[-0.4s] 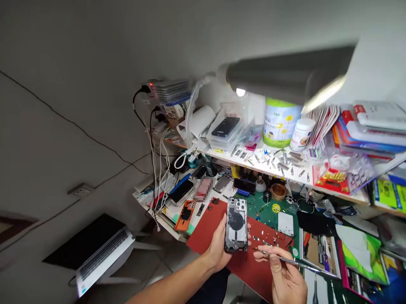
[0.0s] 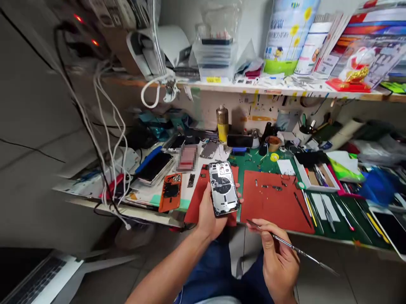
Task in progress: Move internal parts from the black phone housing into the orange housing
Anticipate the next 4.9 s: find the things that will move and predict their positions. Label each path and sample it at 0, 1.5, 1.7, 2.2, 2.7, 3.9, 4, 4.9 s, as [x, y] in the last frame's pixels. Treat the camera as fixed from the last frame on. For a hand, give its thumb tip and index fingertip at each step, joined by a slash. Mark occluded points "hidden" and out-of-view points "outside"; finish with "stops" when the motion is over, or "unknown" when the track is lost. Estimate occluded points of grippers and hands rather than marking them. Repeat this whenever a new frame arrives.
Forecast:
black phone housing: [223, 188] [218, 196] [218, 195] [216, 194] hidden [214, 190] [213, 189] [209, 187]
metal pry spatula: [293, 247] [247, 216] [247, 215] [247, 217] [247, 217] [246, 213] [246, 213] [244, 220]
left hand: [213, 179]/[230, 177] [206, 202]/[223, 197] stops
right hand: [266, 232]/[262, 227] [233, 212]/[229, 211] [232, 212]/[229, 210] [232, 212]/[228, 210] [231, 214]/[228, 210] [232, 212]/[229, 210] [232, 211]/[229, 209] [229, 216]/[226, 211]

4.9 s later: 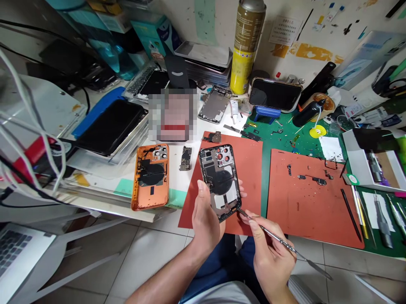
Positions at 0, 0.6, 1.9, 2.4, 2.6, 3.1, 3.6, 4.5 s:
black phone housing: [220, 182] [228, 185] [233, 187] [229, 186] [226, 186] stops
metal pry spatula: [282, 242] [286, 239] [284, 238] [272, 252] [270, 262] [260, 268] [276, 248] [278, 253]
left hand: [203, 176]/[232, 178] [210, 189]/[236, 188] [211, 198]/[242, 191] [207, 193]/[238, 186] [207, 191]/[238, 187] [205, 189]/[233, 183] [206, 191]/[237, 186] [205, 192]/[236, 185]
right hand: [251, 224]/[249, 220] [258, 226]/[253, 224] [254, 226]/[250, 224] [249, 233]/[248, 229] [247, 234]/[247, 231] [245, 235]/[244, 234] [250, 231]/[245, 228] [252, 233]/[251, 228]

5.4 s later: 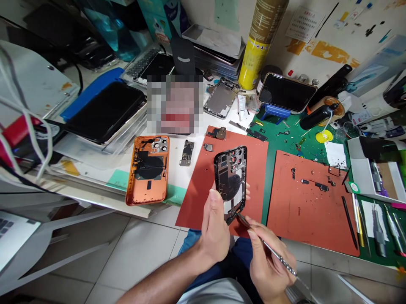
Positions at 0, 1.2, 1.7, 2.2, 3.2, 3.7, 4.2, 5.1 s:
metal pry spatula: [278, 256] [288, 233] [269, 265] [289, 227] [278, 243] [285, 250] [286, 242] [288, 227]
left hand: [209, 189]/[240, 185] [210, 192]/[240, 184] [204, 184]/[233, 181] [213, 185]/[242, 184] [209, 185]/[240, 184] [207, 182]/[239, 182] [213, 178]/[241, 181] [210, 185]/[239, 182]
right hand: [252, 232]/[249, 229] [256, 222]/[249, 223] [248, 233]/[246, 231] [257, 217]/[251, 217] [255, 224]/[251, 220] [252, 229]/[252, 221] unknown

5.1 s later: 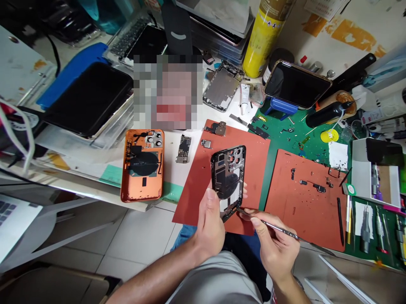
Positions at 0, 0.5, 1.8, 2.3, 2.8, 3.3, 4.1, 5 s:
black phone housing: [228, 182] [225, 180] [225, 182] [227, 182] [225, 181] [224, 181] [217, 185] [210, 231]
metal pry spatula: [282, 231] [280, 244] [284, 237] [283, 240] [270, 261] [264, 269] [316, 277] [282, 281]
left hand: [207, 188]/[237, 183] [204, 186]/[235, 182] [210, 184]/[236, 185] [206, 187]/[236, 186] [206, 188]/[236, 183] [204, 187]/[234, 182] [197, 192]/[227, 172] [236, 249]/[246, 234]
right hand: [254, 220]/[250, 217] [249, 225]/[248, 220] [255, 226]/[253, 221] [250, 226]/[248, 221] [244, 233]/[245, 228] [240, 233]/[244, 230] [291, 256]/[282, 247] [265, 252]/[255, 245]

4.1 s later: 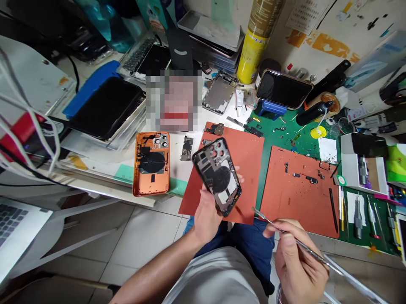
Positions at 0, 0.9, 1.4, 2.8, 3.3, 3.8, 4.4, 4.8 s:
black phone housing: [217, 177] [213, 217] hidden [211, 194] [207, 192] [214, 236] [239, 265] [237, 260]
metal pry spatula: [304, 247] [277, 255] [279, 250] [274, 236] [277, 237] [312, 241] [270, 225] [264, 209]
left hand: [201, 181]/[226, 166] [236, 233]/[245, 219] unknown
right hand: [285, 235]/[276, 226] [262, 234]/[252, 226] [262, 230]/[251, 220] [260, 226]/[254, 220] [262, 227]/[257, 221] [307, 234]/[287, 252] [259, 215]/[249, 213] [261, 208]/[249, 215]

